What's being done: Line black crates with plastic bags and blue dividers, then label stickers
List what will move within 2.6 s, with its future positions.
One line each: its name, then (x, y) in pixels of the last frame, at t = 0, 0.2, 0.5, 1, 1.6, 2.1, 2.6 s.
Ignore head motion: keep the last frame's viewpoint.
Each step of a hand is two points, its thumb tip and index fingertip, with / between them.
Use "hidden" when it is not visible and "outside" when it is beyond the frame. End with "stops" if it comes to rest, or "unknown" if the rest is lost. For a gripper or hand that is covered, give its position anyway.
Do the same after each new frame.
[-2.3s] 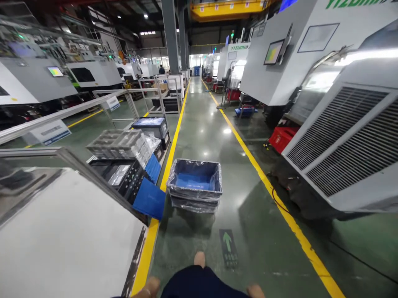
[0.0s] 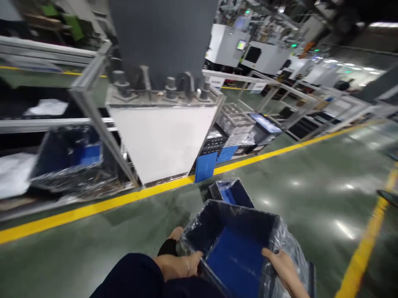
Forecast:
blue crate lined with plastic: hidden (222, 258) (155, 258) outside (54, 125) (60, 122) (56, 121)

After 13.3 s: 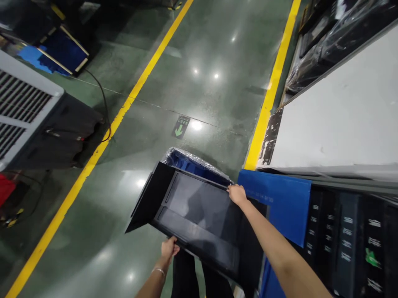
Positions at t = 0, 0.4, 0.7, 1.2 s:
black folding crate: (199, 222) (205, 234) (205, 233) (205, 224)
left hand: (174, 239)/(175, 246) (169, 256)/(173, 271) (154, 233)/(155, 235) (147, 179)/(150, 188)
right hand: (228, 190)/(228, 191) (240, 193)/(238, 191) (252, 215)/(266, 209) (258, 226)/(260, 239)

